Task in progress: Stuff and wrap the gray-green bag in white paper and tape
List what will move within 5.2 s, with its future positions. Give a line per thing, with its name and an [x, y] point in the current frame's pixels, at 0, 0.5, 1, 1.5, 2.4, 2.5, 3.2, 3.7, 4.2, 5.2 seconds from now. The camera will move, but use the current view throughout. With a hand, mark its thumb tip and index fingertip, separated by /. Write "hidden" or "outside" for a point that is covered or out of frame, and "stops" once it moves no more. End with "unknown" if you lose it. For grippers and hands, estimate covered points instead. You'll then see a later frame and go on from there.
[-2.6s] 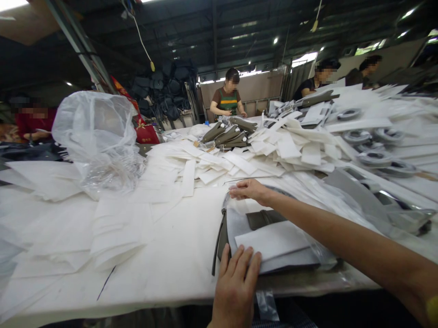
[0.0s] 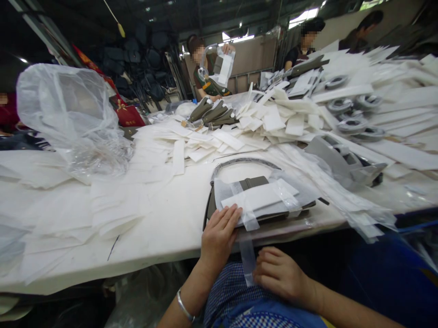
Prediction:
translucent white paper strip: [248, 217] [247, 218] [222, 168] [208, 161] [220, 169] [217, 169] [218, 193] [227, 201] [231, 204] [238, 222]
left hand: [234, 226]/[241, 209] [234, 225]/[241, 210] [233, 224]/[241, 210] [233, 224]/[240, 210] [230, 224]/[240, 210] [227, 224]/[240, 210] [236, 225]/[239, 210] [236, 227]/[236, 215] [229, 225]/[232, 212] [230, 225]/[238, 210]
right hand: [259, 275]/[256, 280] [255, 224]/[241, 207] [227, 160]/[234, 168] [201, 150]/[209, 156] [236, 158]/[233, 162] [234, 155]/[232, 159] [219, 205]/[214, 208] [236, 226]/[226, 228] [246, 241]/[235, 242] [246, 256]/[238, 253]

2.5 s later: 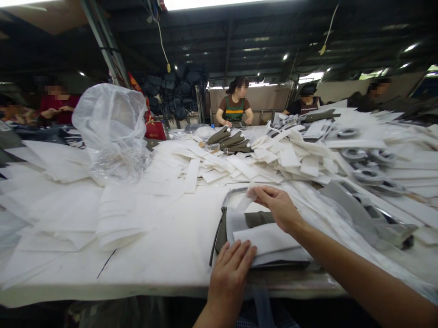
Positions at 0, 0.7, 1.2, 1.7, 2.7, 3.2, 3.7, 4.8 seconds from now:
translucent white paper strip: [246, 200] [239, 224] [244, 235] [246, 238] [252, 261] [251, 254] [250, 251] [249, 248]
left hand: [239, 262]/[256, 247] [250, 265]/[254, 248] [250, 267]/[250, 253] [242, 263]/[245, 248] [242, 264]/[253, 247] [245, 264]/[253, 250] [244, 264]/[253, 253] [244, 263]/[249, 246]
right hand: [256, 186]/[251, 189] [237, 238]/[229, 240] [253, 266]/[243, 268] [263, 289]/[251, 287] [259, 310]/[249, 304] [266, 237]/[257, 226] [237, 217]/[240, 223] [262, 269]/[257, 272]

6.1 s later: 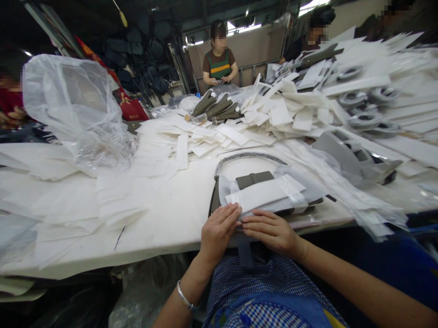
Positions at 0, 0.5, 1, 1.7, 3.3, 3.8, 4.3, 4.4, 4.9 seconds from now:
translucent white paper strip: [238, 202] [243, 232] [248, 247] [239, 201] [238, 196] [238, 195] [239, 196] [237, 196] [236, 201]
left hand: [237, 221]/[242, 209] [233, 220]/[242, 209] [234, 219]/[242, 209] [233, 217]/[236, 210] [229, 214]/[239, 201] stops
right hand: [255, 236]/[246, 234] [248, 248]/[240, 246] [256, 252]/[246, 252] [234, 196]/[239, 194] [393, 130]/[399, 140] [409, 179]/[405, 186] [424, 195]/[397, 192] [372, 196]/[357, 192] [237, 194]/[241, 190]

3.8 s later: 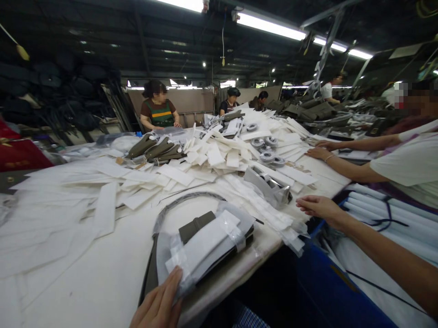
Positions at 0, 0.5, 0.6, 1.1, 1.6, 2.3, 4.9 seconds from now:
gray-green handbag with white padding: [200, 239] [199, 240] [196, 243] [194, 251] [193, 249] [194, 244] [196, 215]
translucent white paper strip: [179, 259] [179, 261] [177, 261] [176, 269] [178, 269] [177, 270] [186, 231]
left hand: [171, 293]/[179, 270] [170, 293]/[179, 269] [168, 294]/[178, 269] [170, 293]/[178, 272] [173, 289]/[179, 275] [169, 299]/[179, 276] [148, 215]/[149, 211]
right hand: [296, 199]/[296, 203] [303, 214]/[292, 214] [280, 224]/[271, 223] [176, 259]/[182, 251] [177, 255]/[177, 251] [172, 224]/[179, 218] [262, 165]/[265, 163]

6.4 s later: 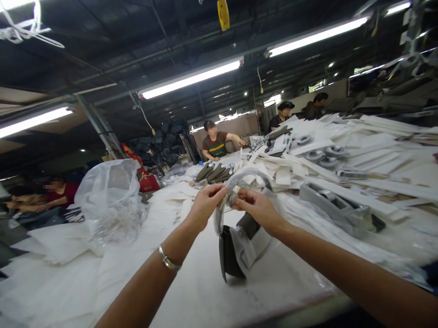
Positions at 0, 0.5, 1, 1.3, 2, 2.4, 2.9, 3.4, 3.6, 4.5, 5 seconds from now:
gray-green handbag with white padding: [244, 239] [250, 239] [247, 232] [249, 232] [253, 233] [247, 240] [240, 247] [239, 252] [240, 251] [237, 254] [241, 256]
translucent white paper strip: [242, 244] [253, 243] [244, 239] [245, 241] [249, 246] [244, 248] [241, 253] [240, 257] [241, 256] [239, 256] [242, 259]
coiled strap in clear plastic: [234, 193] [239, 199] [229, 188] [231, 192] [235, 201] [240, 199] [236, 201] [236, 201] [240, 203] [247, 200] [249, 201]
small brown-and-white cardboard strip: hidden hidden hidden hidden [427, 204] [326, 196] [255, 208] [253, 214] [253, 209] [237, 196] [253, 208]
left hand: [231, 188]/[231, 187] [239, 191]/[241, 192] [221, 182]/[221, 183] unknown
right hand: [234, 199]/[231, 193] [251, 206]/[244, 201] [390, 197]/[380, 195] [427, 208]/[400, 198] [436, 208]/[437, 213] [337, 201]/[334, 207] [266, 217]/[266, 222] [268, 222]/[266, 227] [258, 214]/[254, 215] [247, 203]/[247, 211] [259, 214]/[251, 208]

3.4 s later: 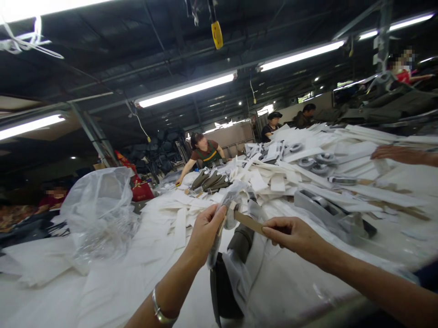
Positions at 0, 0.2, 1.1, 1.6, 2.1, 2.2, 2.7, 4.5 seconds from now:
gray-green handbag with white padding: [234, 264] [236, 263] [232, 266] [237, 269] [242, 270] [241, 270] [252, 271] [242, 253]
translucent white paper strip: [235, 270] [237, 269] [234, 269] [238, 272] [241, 278] [241, 276] hidden [239, 264]
coiled strap in clear plastic: [231, 210] [235, 212] [242, 209] [243, 210] [250, 208] [250, 208] [249, 204] [233, 205]
small brown-and-white cardboard strip: [248, 222] [248, 217] [231, 205] [248, 217] [241, 213] [241, 215] [243, 211] [231, 212]
left hand: [226, 206]/[227, 218] [232, 209]/[235, 217] [241, 213]/[228, 198] [242, 215]/[240, 218] [241, 220]/[244, 218] [239, 218]/[244, 218] [238, 226]/[237, 205] [233, 214]/[229, 212]
right hand: [263, 231]/[262, 236] [253, 222]/[249, 224] [242, 212]/[242, 220] [254, 223]/[245, 217] [247, 215]/[249, 226] [246, 216]/[250, 226] [243, 214]/[247, 223] unknown

